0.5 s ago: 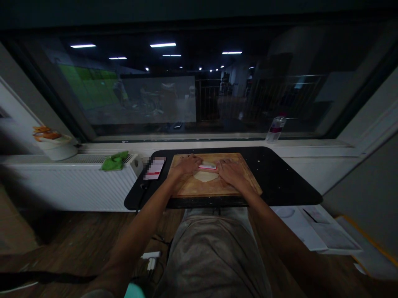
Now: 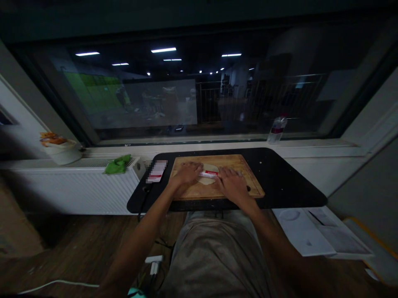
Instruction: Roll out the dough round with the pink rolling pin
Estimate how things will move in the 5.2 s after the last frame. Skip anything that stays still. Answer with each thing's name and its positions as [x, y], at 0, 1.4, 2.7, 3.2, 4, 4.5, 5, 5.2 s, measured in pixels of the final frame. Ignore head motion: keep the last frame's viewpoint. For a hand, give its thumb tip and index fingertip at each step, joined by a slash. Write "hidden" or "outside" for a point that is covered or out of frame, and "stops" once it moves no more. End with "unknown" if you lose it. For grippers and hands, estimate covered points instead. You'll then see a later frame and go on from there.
wooden rolling pin with pink and white label: [208, 174] [219, 155] [218, 155] [208, 162] [206, 164] [208, 166] stops
left hand: [199, 170]/[203, 168] [209, 171]/[202, 169] [193, 147]/[195, 146] [192, 154]/[192, 158] [197, 159]/[197, 156] [200, 163]/[200, 161] stops
right hand: [216, 175]/[219, 169] [230, 165]/[231, 161] [228, 167]/[229, 163] [218, 163]/[215, 159] [214, 156]/[213, 152] [220, 162]/[216, 154] [219, 162]/[217, 159] [219, 166]/[218, 166]

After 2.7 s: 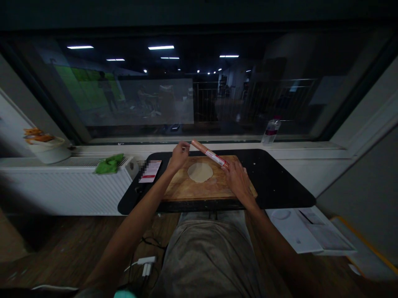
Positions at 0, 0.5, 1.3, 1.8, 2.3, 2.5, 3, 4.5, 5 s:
wooden rolling pin with pink and white label: [213, 156] [203, 162] [201, 164] [203, 166] [204, 166] [204, 168] stops
left hand: [189, 147]/[191, 146] [187, 154]/[188, 158] [192, 160]/[192, 157] [195, 163]/[195, 162] stops
right hand: [223, 167]/[224, 163] [213, 163]/[210, 160] [210, 156]/[208, 152] [215, 162]/[211, 154] [214, 163]/[212, 159] [214, 167]/[213, 166] [212, 161]/[212, 160] unknown

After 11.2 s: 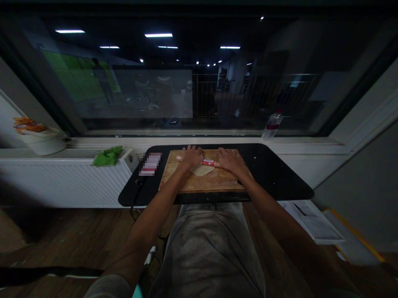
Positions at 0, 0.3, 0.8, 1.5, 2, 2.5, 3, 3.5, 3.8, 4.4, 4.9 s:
left hand: [201, 153]/[201, 152] [202, 153]/[200, 153] [202, 153]/[200, 153] [202, 153]/[201, 153] [202, 156]/[200, 156] [201, 162]/[200, 162] [203, 161]/[203, 161] [207, 159]/[207, 160] [204, 156]/[205, 157] [193, 163]/[195, 159] [193, 166]/[193, 167]
right hand: [216, 156]/[216, 153] [217, 151]/[218, 149] [217, 149]/[217, 148] [216, 153]/[215, 150] [215, 155]/[213, 154] [216, 156]/[213, 153] [217, 155]/[218, 159] [219, 154]/[221, 159] [219, 156]/[221, 160] [221, 161]/[220, 161] [222, 165]/[220, 165]

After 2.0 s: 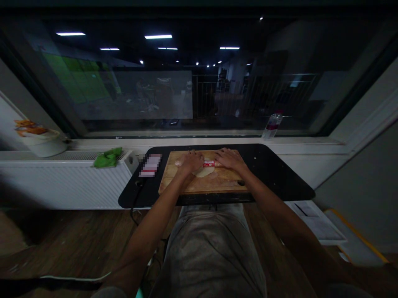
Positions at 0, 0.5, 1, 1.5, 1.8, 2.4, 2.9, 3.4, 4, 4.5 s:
wooden rolling pin with pink and white label: [205, 164] [204, 166] [204, 164] [205, 164] [205, 164] [204, 167] [206, 169] [206, 172] stops
left hand: [201, 156]/[200, 157] [201, 163]/[200, 162] [202, 162]/[202, 162] [206, 159]/[207, 161] [204, 157]/[205, 158] [193, 164]/[195, 159] [193, 166]/[193, 167] [193, 168]/[193, 168] stops
right hand: [214, 156]/[213, 154] [216, 156]/[213, 154] [217, 156]/[218, 159] [219, 155]/[220, 159] [219, 156]/[221, 161] [221, 161]/[220, 162] [222, 165]/[220, 165] [223, 168]/[220, 166] stops

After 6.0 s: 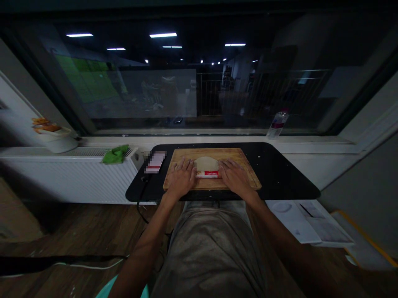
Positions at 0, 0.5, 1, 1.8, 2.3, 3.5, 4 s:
wooden rolling pin with pink and white label: [208, 174] [206, 169] [205, 165] stops
left hand: [193, 168]/[194, 162] [193, 163]/[194, 157] [194, 157]/[194, 152] [193, 157]/[194, 155] [193, 159]/[195, 156] stops
right hand: [220, 166]/[217, 164] [218, 158]/[216, 156] [217, 150]/[215, 150] [219, 152]/[217, 148] [216, 163]/[216, 161] [214, 150]/[215, 148] [220, 155]/[218, 149]

